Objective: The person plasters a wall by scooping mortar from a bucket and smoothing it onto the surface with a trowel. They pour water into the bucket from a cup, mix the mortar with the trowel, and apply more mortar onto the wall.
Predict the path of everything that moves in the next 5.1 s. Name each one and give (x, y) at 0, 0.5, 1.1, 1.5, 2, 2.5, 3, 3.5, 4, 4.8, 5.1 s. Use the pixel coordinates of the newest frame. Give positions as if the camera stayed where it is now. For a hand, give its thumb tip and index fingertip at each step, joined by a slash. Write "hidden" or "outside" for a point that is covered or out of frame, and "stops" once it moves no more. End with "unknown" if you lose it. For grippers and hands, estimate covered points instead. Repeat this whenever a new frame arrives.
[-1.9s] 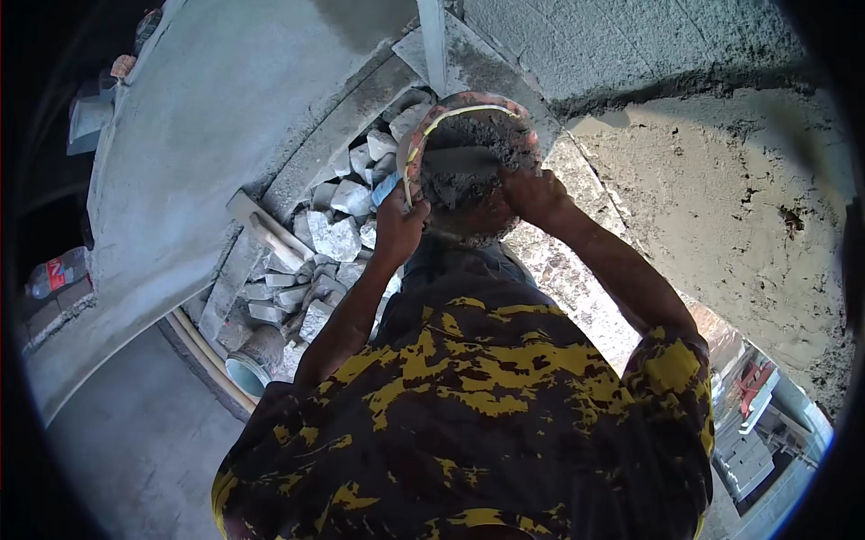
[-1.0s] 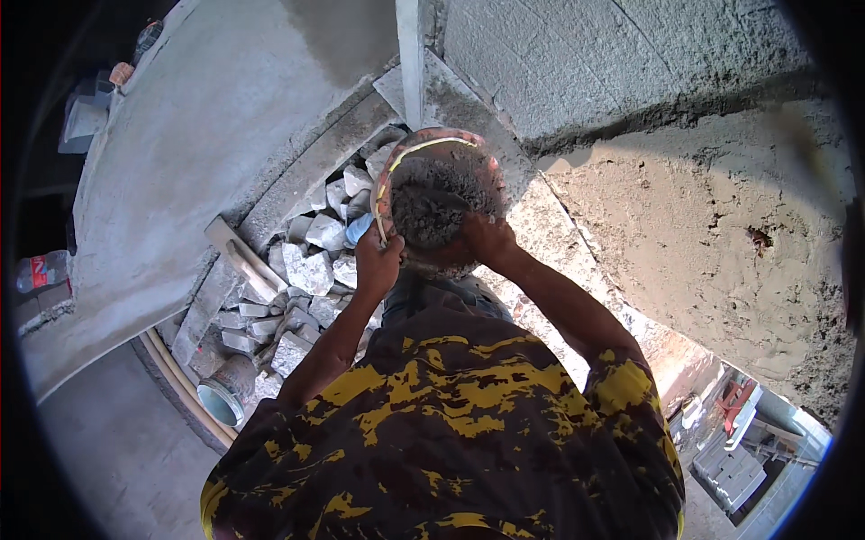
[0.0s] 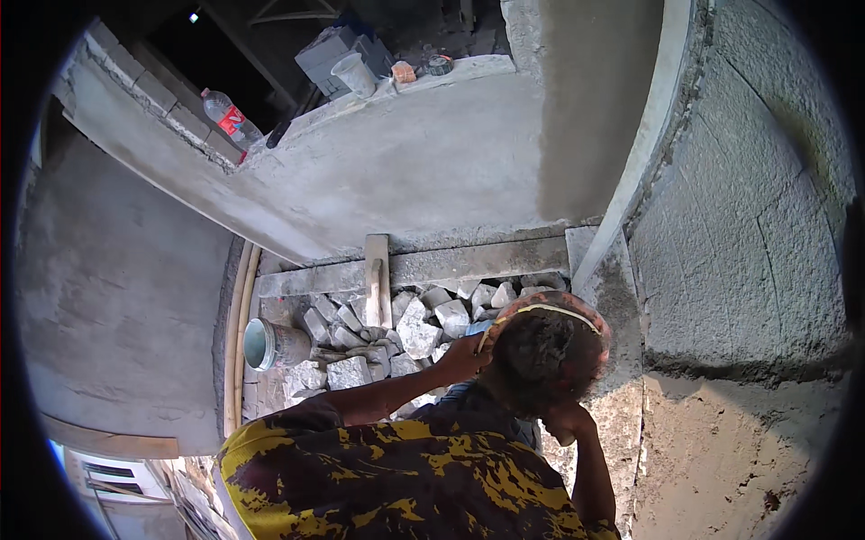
orange mortar bucket: (545, 351) (513, 316) (493, 271) (493, 269) (497, 293) (494, 293) (494, 273) (484, 258) (472, 260) (520, 328) (540, 338)
wooden-handled steel trowel: (543, 402) (547, 350) (536, 285) (531, 281) (534, 309) (532, 308) (533, 284) (524, 265) (511, 261) (549, 341) (532, 384)
translucent plastic cup: (354, 74) (354, 74) (358, 74) (463, 119) (538, 255) (545, 264) (507, 175) (327, 70) (335, 77) (347, 89) (347, 89)
left hand: (491, 356)/(486, 355) (472, 333)/(471, 334) (467, 298)/(465, 299) (461, 296)/(460, 300) (462, 318)/(463, 321) (465, 320)/(464, 322) (463, 299)/(464, 301) (464, 287)/(458, 286) (449, 296)/(446, 296) (477, 355)/(479, 346) (495, 365)/(500, 328)
right hand: (541, 414)/(535, 405) (497, 147)/(495, 141) (371, 80)/(373, 73) (483, 116)/(502, 106) (559, 258)/(578, 244) (565, 265)/(590, 252) (547, 182)/(562, 170) (332, 63)/(347, 59) (462, 146)/(474, 138) (561, 329)/(583, 316) (545, 391)/(553, 374)

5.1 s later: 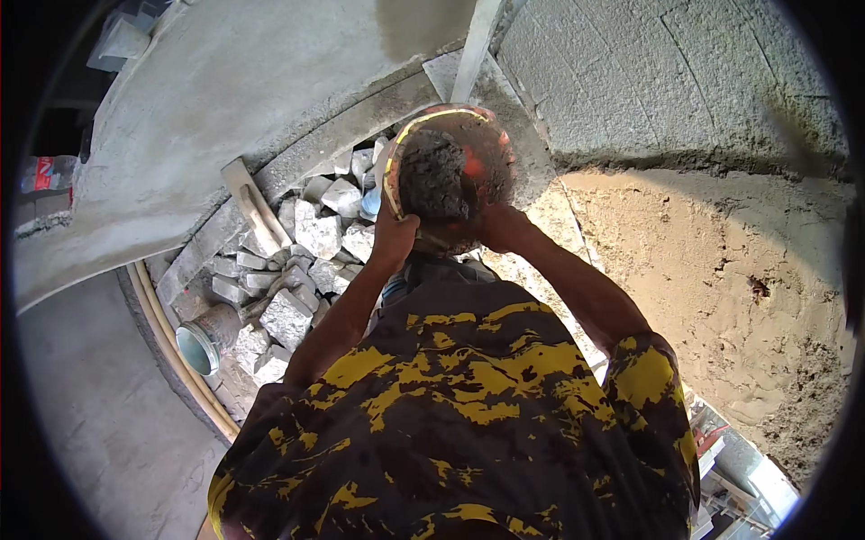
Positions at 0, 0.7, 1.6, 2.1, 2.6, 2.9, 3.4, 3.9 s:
orange mortar bucket: (447, 175) (439, 176) (423, 176) (453, 185) (441, 191) (445, 197) (449, 194) (466, 196)
wooden-handled steel trowel: (462, 227) (462, 133) (435, 176) (465, 187) (465, 193) (465, 196) (465, 203) (467, 217)
left hand: (414, 226)/(399, 185) (413, 223)/(409, 204) (385, 232)/(383, 215) (410, 228)/(410, 203) (410, 237)/(408, 214) (415, 245)/(413, 233) (408, 239)/(410, 232) (415, 236)/(413, 209)
right hand: (480, 227)/(478, 207) (498, 154)/(471, 129) (449, 196)/(436, 205) (467, 221)/(466, 208) (462, 204)/(462, 190) (486, 180)/(479, 167) (476, 231)/(478, 228) (486, 239)/(492, 246)

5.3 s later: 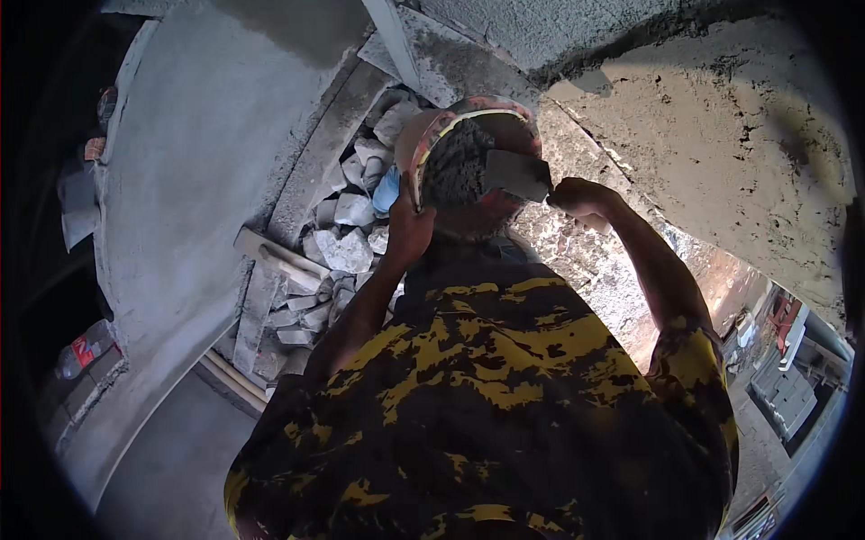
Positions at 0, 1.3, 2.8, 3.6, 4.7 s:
orange mortar bucket: (469, 167) (448, 113) (596, 193) (555, 124) (498, 152)
wooden-handled steel trowel: (524, 178) (793, 359) (561, 203) (680, 249) (552, 205)
left hand: (426, 216)/(407, 187) (401, 135)/(395, 116) (549, 192)/(564, 173) (504, 119)/(499, 98) (472, 149)/(467, 132)
right hand: (548, 201)/(562, 210) (737, 362)/(747, 344) (548, 235)/(545, 225) (643, 280)/(642, 269) (553, 232)/(558, 228)

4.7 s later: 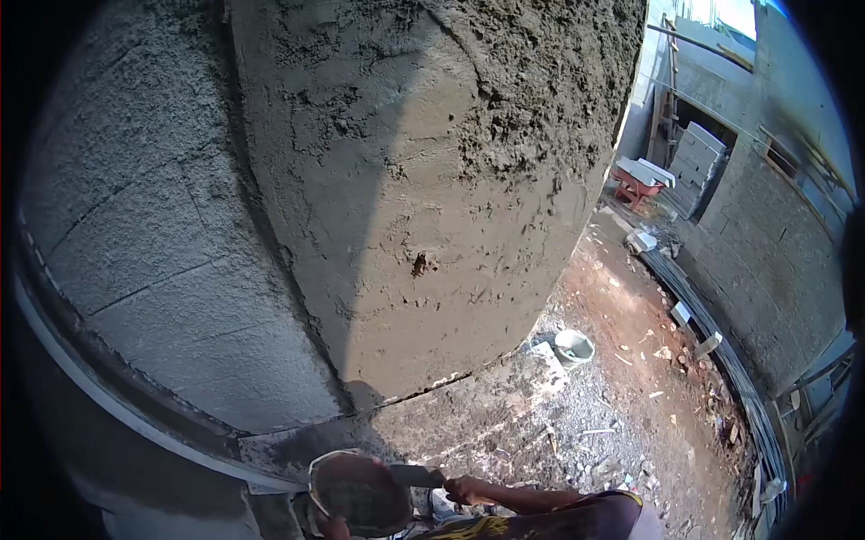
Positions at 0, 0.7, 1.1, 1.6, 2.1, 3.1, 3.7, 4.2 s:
orange mortar bucket: (359, 494) (414, 445) (351, 449) (262, 513) (267, 520) (281, 533) outside outside
wooden-handled steel trowel: (423, 478) (417, 475) (577, 377) (585, 213) (451, 293) (495, 178) (511, 175) (459, 165)
left hand: (345, 509)/(334, 502) (375, 474)/(372, 454) (321, 472)/(312, 459) (269, 513)/(260, 514) (288, 513)/(278, 514) (287, 507)/(278, 510) (296, 507)/(289, 511) (296, 514)/(291, 519)
right hand: (444, 487)/(446, 480) (436, 500)/(432, 492) (551, 444)/(546, 431) (546, 284)/(558, 283) (470, 295)/(458, 301) (501, 212)/(499, 228) (502, 203)/(486, 212) (478, 208)/(483, 212)

